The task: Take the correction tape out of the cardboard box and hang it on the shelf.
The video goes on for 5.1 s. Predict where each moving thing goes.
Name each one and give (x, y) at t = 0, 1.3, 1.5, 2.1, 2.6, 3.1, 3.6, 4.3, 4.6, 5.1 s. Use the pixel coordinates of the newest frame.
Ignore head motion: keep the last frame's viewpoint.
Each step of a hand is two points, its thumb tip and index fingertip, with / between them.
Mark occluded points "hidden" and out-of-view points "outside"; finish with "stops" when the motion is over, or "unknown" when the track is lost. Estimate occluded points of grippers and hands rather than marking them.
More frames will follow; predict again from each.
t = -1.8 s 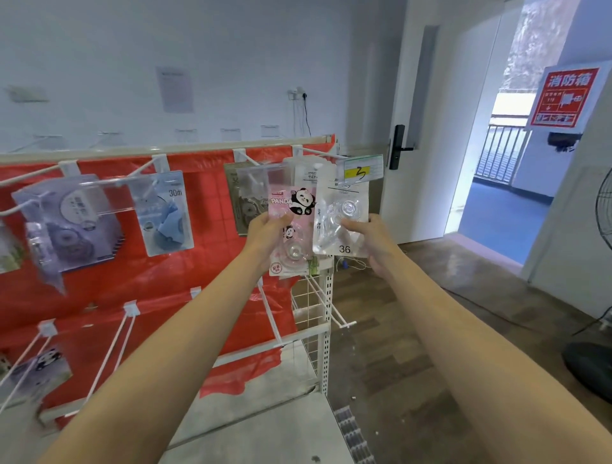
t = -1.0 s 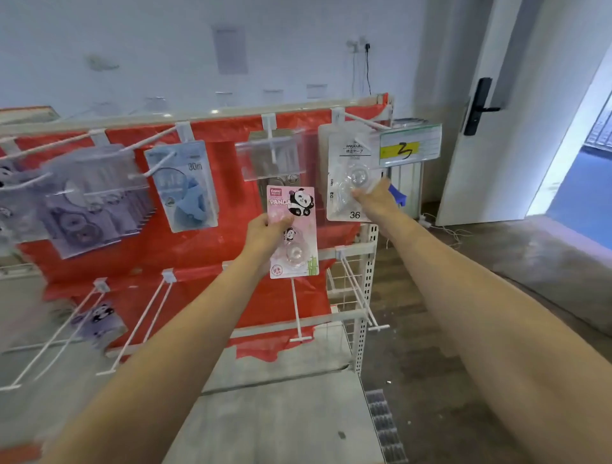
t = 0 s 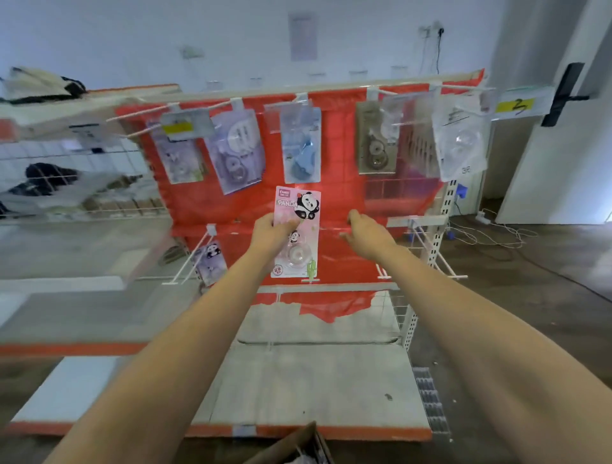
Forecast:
pink panda correction tape pack: (296, 232) (169, 316) (180, 315) (148, 297) (188, 306) (221, 302) (232, 298) (220, 305) (204, 302) (192, 297)
purple panda correction tape pack: (210, 262) (210, 262) (210, 262) (210, 262) (210, 262) (210, 262) (213, 265) (186, 297) (161, 283) (162, 278)
left hand: (297, 222)/(297, 220) (163, 321)/(168, 317) (170, 321)/(176, 319) (145, 299)/(135, 311) (144, 312)/(141, 318) (193, 292)/(191, 290) (211, 285)/(209, 277) (175, 311)/(172, 315) (161, 305)/(160, 306) (161, 302)/(163, 296)
right hand: (338, 234)/(349, 222) (166, 331)/(193, 311) (177, 329)/(201, 312) (154, 309)/(175, 299) (181, 314)/(209, 306) (216, 311)/(236, 305) (229, 303)/(247, 295) (216, 309)/(236, 299) (201, 307)/(218, 298) (188, 304)/(205, 293)

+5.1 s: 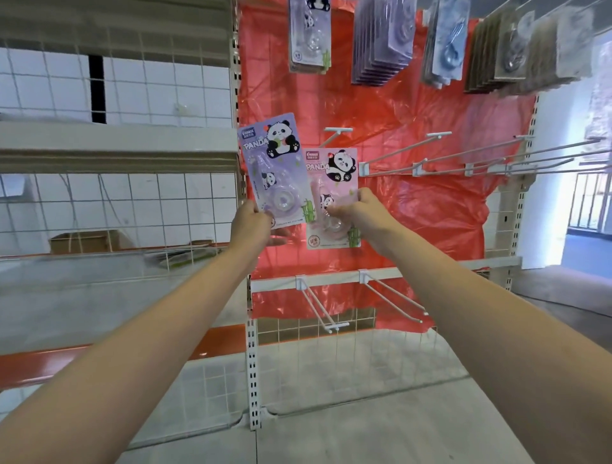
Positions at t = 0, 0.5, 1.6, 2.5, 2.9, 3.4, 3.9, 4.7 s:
pink panda correction tape pack: (332, 198) (330, 201) (307, 188) stops
purple panda correction tape pack: (277, 172) (278, 170) (282, 212) outside outside outside outside outside
left hand: (266, 216)/(271, 207) (270, 216)/(277, 206) (266, 244)/(272, 239) outside outside outside outside outside
right hand: (326, 208)/(344, 199) (324, 211)/(337, 211) (328, 238)/(342, 228) outside outside outside outside outside

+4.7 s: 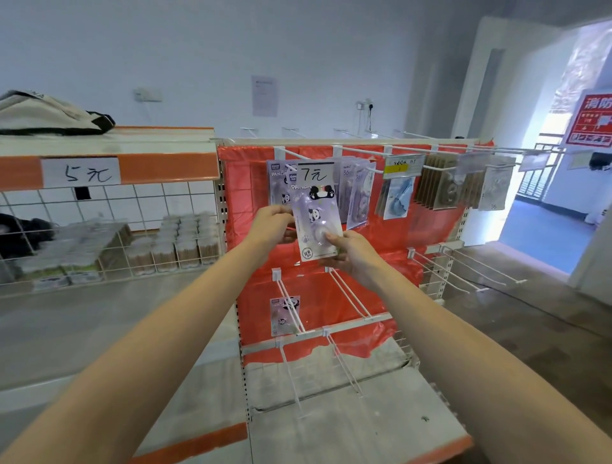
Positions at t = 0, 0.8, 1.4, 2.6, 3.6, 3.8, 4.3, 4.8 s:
purple panda correction tape pack: (317, 215) (290, 198) (292, 198) hidden hidden hidden hidden hidden
left hand: (291, 220)/(300, 217) (282, 225)/(270, 225) (330, 291)/(319, 290) outside outside outside outside outside
right hand: (322, 234)/(325, 238) (313, 244)/(326, 240) (370, 306)/(379, 293) outside outside outside outside outside

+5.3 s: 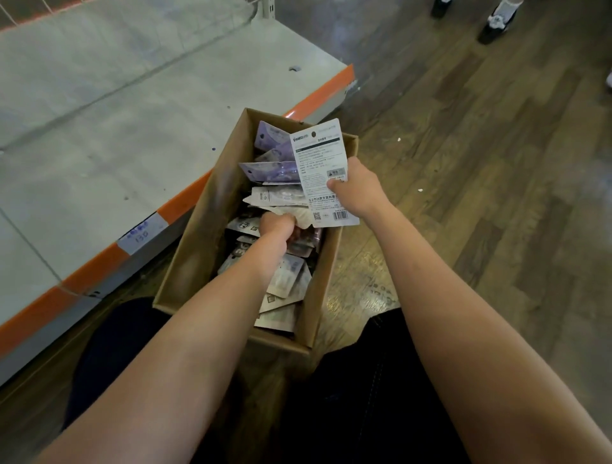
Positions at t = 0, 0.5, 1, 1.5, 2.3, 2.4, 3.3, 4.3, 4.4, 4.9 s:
pink panda correction tape pack: (324, 174) (290, 148) (245, 167) (186, 234) (158, 178) (154, 175) hidden hidden hidden hidden
white correction tape pack: (289, 214) (216, 167) (181, 167) (164, 179) (257, 152) (243, 151) hidden hidden hidden hidden
left hand: (293, 221)/(289, 221) (207, 201)/(205, 201) (209, 189)/(209, 186) (208, 198)/(208, 176) (170, 189)/(168, 173) (167, 186)/(166, 171) unknown
right hand: (332, 176)/(336, 166) (295, 150)/(287, 141) (245, 169)/(244, 152) (226, 212)/(196, 177) (259, 156)/(286, 132) (248, 159)/(272, 136) unknown

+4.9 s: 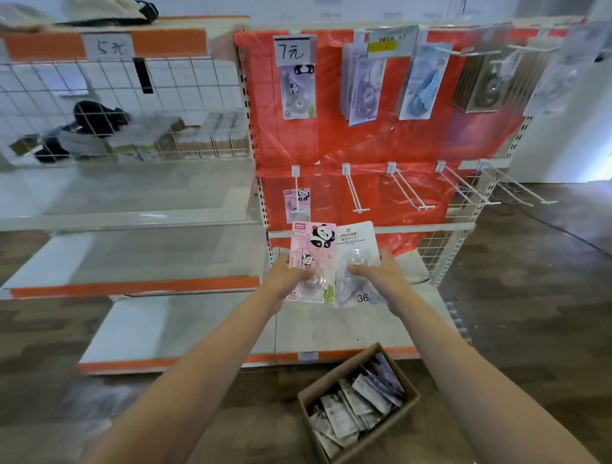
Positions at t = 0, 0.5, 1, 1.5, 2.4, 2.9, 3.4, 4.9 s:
pink panda correction tape pack: (312, 263) (295, 266) (299, 237) (297, 239) (297, 209) stops
white correction tape pack: (359, 264) (331, 267) (330, 240) (327, 241) (327, 230) (341, 242) (407, 243) (587, 106)
left hand: (317, 275)/(305, 260) (296, 269)/(285, 265) (299, 240)/(289, 234) (297, 247)/(286, 243) (298, 221)/(288, 226) (298, 240)/(293, 249) (394, 242)/(388, 251) (581, 114)/(565, 105)
right hand: (342, 267)/(359, 255) (322, 269)/(340, 262) (320, 243)/(339, 238) (318, 243)/(336, 237) (322, 235)/(335, 230) (336, 247)/(351, 239) (402, 249)/(412, 238) (599, 134)/(603, 125)

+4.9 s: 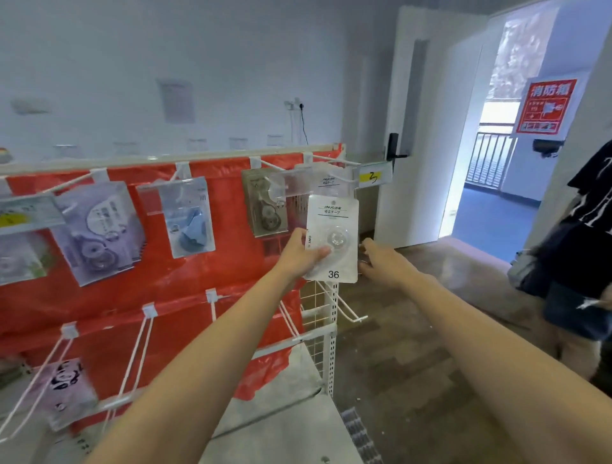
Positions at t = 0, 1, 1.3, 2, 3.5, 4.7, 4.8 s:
white correction tape pack: (332, 238) (337, 215) (343, 210) (349, 210) (342, 214) (340, 205) (340, 205)
left hand: (329, 247)/(314, 237) (354, 224)/(344, 216) (362, 222)/(356, 215) (358, 246)/(350, 235) (351, 229)/(340, 240) (302, 306)/(295, 293) (304, 330)/(296, 319)
right hand: (354, 263)/(359, 250) (357, 209)/(353, 212) (362, 205)/(360, 209) (363, 237)/(370, 228) (358, 219)/(370, 216) (335, 290)/(342, 272) (340, 329)/(341, 314)

